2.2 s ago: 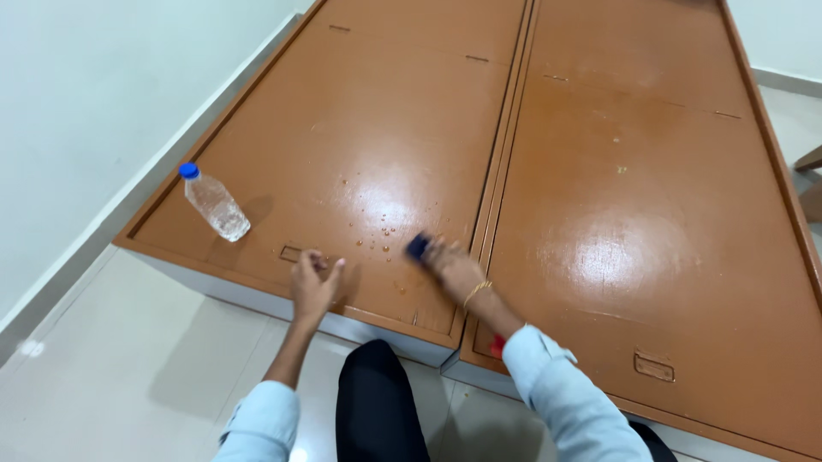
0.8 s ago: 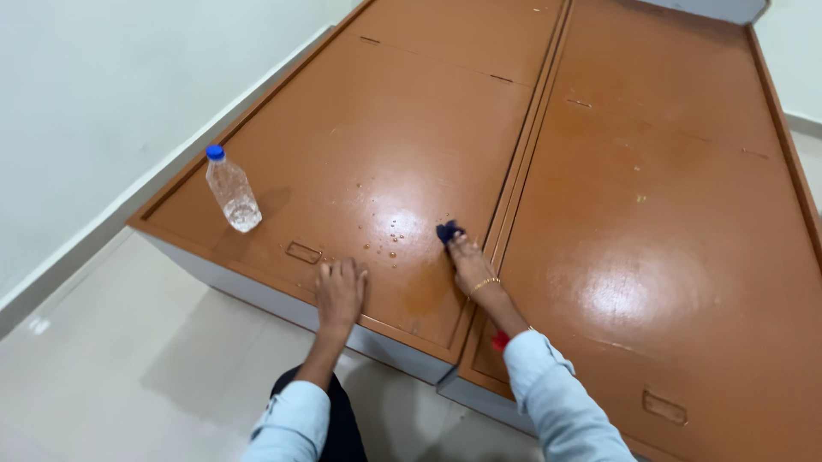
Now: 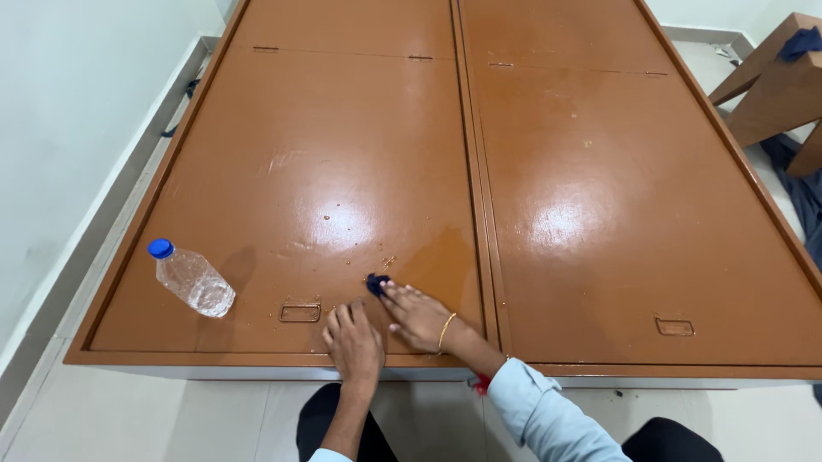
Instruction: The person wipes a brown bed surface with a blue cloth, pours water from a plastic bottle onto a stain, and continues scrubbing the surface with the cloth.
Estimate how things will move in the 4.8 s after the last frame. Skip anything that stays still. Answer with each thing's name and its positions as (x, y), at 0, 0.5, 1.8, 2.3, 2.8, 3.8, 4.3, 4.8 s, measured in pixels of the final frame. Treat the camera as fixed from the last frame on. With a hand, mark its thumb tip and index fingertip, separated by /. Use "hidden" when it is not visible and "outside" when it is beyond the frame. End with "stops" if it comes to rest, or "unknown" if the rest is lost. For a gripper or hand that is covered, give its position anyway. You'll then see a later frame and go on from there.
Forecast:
dark blue cloth: (378, 284) (419, 221) (393, 291) (388, 274) (373, 271) (395, 270) (343, 258) (371, 202)
clear plastic bottle with blue cap: (194, 280) (194, 280) (187, 270) (84, 385) outside outside stops
left hand: (369, 320)/(361, 300) (341, 290)/(328, 284) (224, 273)/(173, 273) (143, 366)/(75, 393) outside (338, 284)/(310, 261) (328, 285)/(311, 266) (328, 284)/(314, 265)
right hand: (397, 321)/(391, 289) (419, 247)/(421, 219) (408, 325)/(402, 291) (397, 307)/(400, 267) (379, 306)/(379, 266) (415, 286)/(404, 263) (350, 285)/(344, 255) (365, 222)/(372, 200)

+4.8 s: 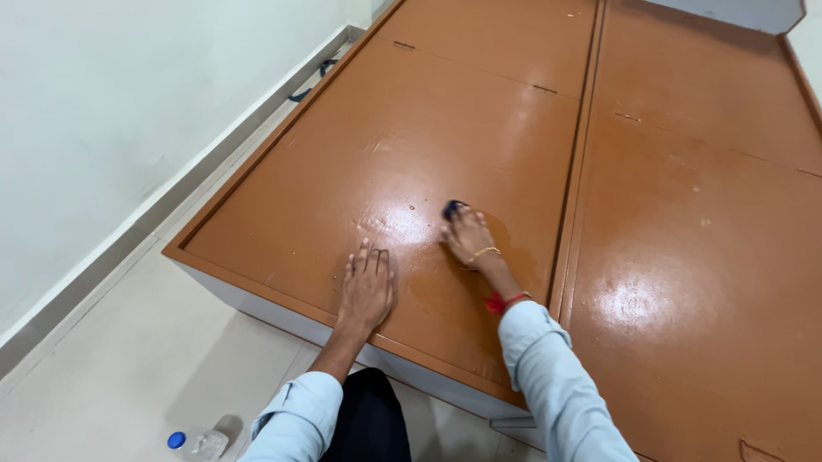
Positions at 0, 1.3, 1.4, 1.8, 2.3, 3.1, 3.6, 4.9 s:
dark blue cloth: (453, 210) (409, 301) (390, 311) (511, 306) (510, 311) (474, 360) (458, 343) (410, 333)
left hand: (390, 272)/(383, 249) (363, 279)/(360, 258) (363, 277)/(361, 256) (366, 277)/(363, 257) (367, 276)/(362, 254) (371, 276)/(361, 254) stops
right hand: (442, 228)/(455, 209) (419, 329)/(407, 298) (409, 339)/(394, 313) (542, 321)/(518, 310) (517, 326)/(512, 313) (482, 356)/(475, 350) (468, 343)/(459, 340) (423, 337)/(412, 334)

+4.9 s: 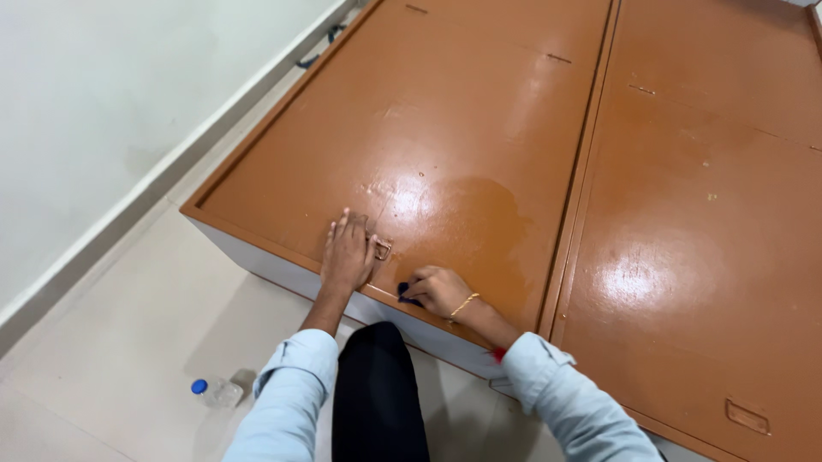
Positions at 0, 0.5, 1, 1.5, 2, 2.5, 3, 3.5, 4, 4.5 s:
dark blue cloth: (408, 294) (467, 317) (421, 297) (385, 276) (382, 267) (394, 244) (492, 220) (515, 239) (517, 238) (493, 288)
left hand: (375, 236)/(364, 216) (377, 237)/(367, 217) (372, 233)/(366, 216) (368, 232)/(363, 214) (366, 236)/(365, 215) (365, 239)/(363, 215) (364, 237)/(363, 217) (349, 236)/(346, 218) (431, 255)/(420, 240) (431, 259)/(424, 243)
right hand: (420, 298)/(410, 295) (480, 312)/(463, 321) (430, 300)/(420, 299) (393, 282)/(386, 279) (393, 271)/(383, 267) (413, 254)/(400, 249) (504, 236)/(489, 221) (541, 259)/(518, 240) (539, 254)/(520, 237) (507, 302)/(496, 293)

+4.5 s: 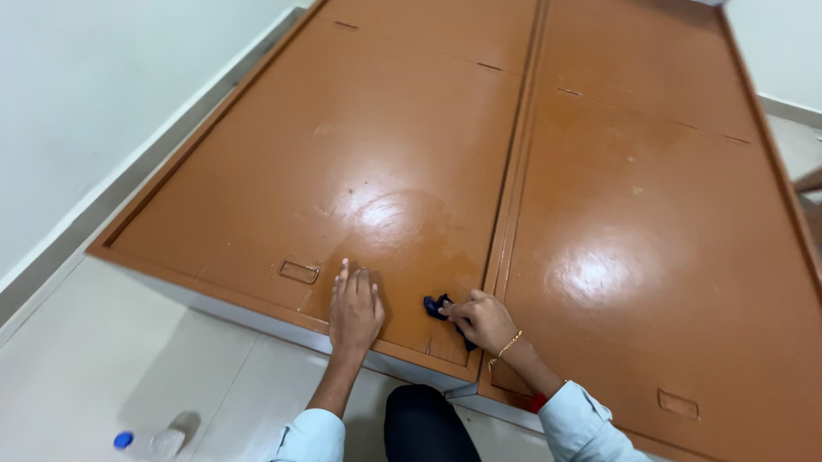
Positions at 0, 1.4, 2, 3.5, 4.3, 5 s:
dark blue cloth: (439, 308) (446, 294) (442, 295) (448, 329) (458, 353) (440, 346)
right hand: (454, 321)/(442, 313) (469, 295)/(459, 290) (450, 296)/(447, 290) (455, 323)/(442, 311) (461, 352)/(455, 348) (445, 345)/(435, 344)

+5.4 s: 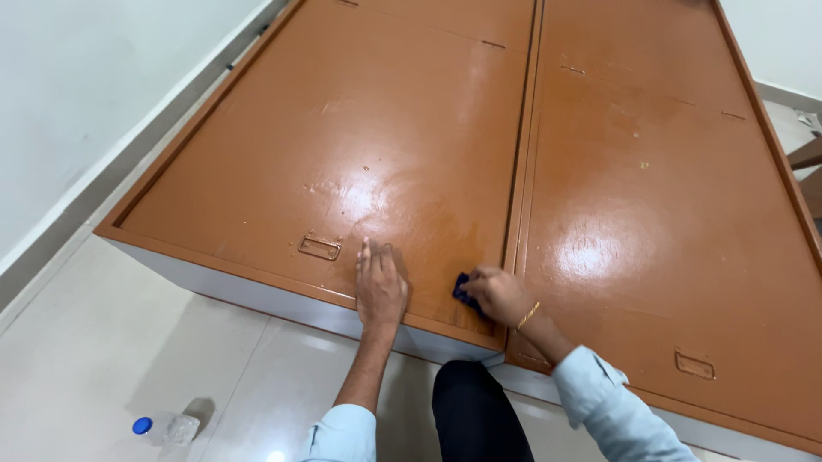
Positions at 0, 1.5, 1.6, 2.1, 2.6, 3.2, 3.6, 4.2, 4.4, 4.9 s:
dark blue cloth: (465, 291) (487, 213) (485, 220) (488, 207) (484, 208) (479, 221) (475, 230) (471, 228) (466, 232) (465, 245)
left hand: (392, 269)/(385, 246) (395, 267)/(387, 242) (394, 267)/(386, 243) (397, 264)/(389, 244) (399, 263)/(391, 245) stops
right hand: (472, 291)/(460, 287) (504, 217)/(487, 208) (505, 231)/(487, 223) (501, 212)/(489, 205) (502, 214)/(488, 207) (497, 227)/(480, 222) (488, 233)/(477, 232) (488, 237)/(473, 230) (485, 241)/(468, 231) (480, 255)/(464, 248)

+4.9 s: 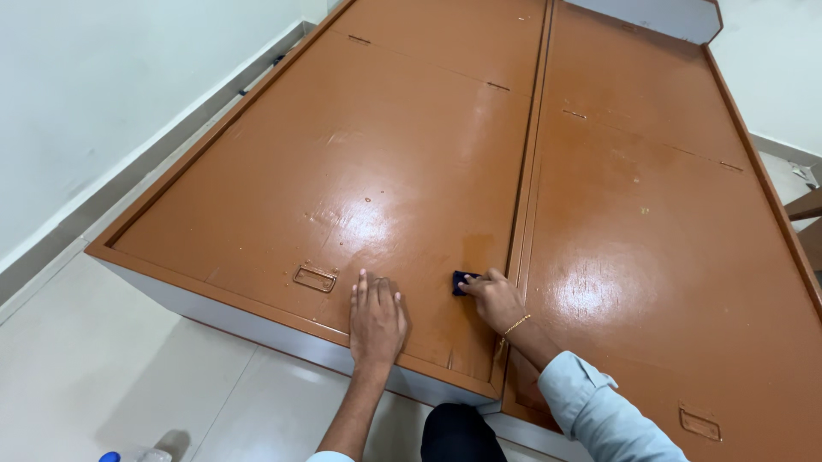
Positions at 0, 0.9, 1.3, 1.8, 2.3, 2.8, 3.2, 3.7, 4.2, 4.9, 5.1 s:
dark blue cloth: (462, 282) (458, 242) (451, 280) (453, 290) (446, 281) (449, 258) (436, 263) (433, 299) (437, 301) (433, 297) (425, 290)
left hand: (397, 295)/(384, 281) (395, 296)/(383, 282) (395, 297)/(385, 282) (393, 298)/(384, 282) (390, 305)/(384, 281) (390, 306)/(386, 279) (389, 313)/(381, 278) (387, 309)/(378, 275) (383, 307)/(373, 277) (386, 304)/(385, 278) (391, 312)/(391, 283)
right hand: (478, 294)/(461, 285) (470, 250)/(457, 240) (470, 290)/(452, 279) (469, 300)/(450, 290) (462, 290)/(447, 282) (457, 265)/(449, 264) (451, 271)/(438, 264) (451, 308)/(433, 299) (453, 309)/(434, 303) (449, 306)/(433, 295) (442, 299)/(425, 290)

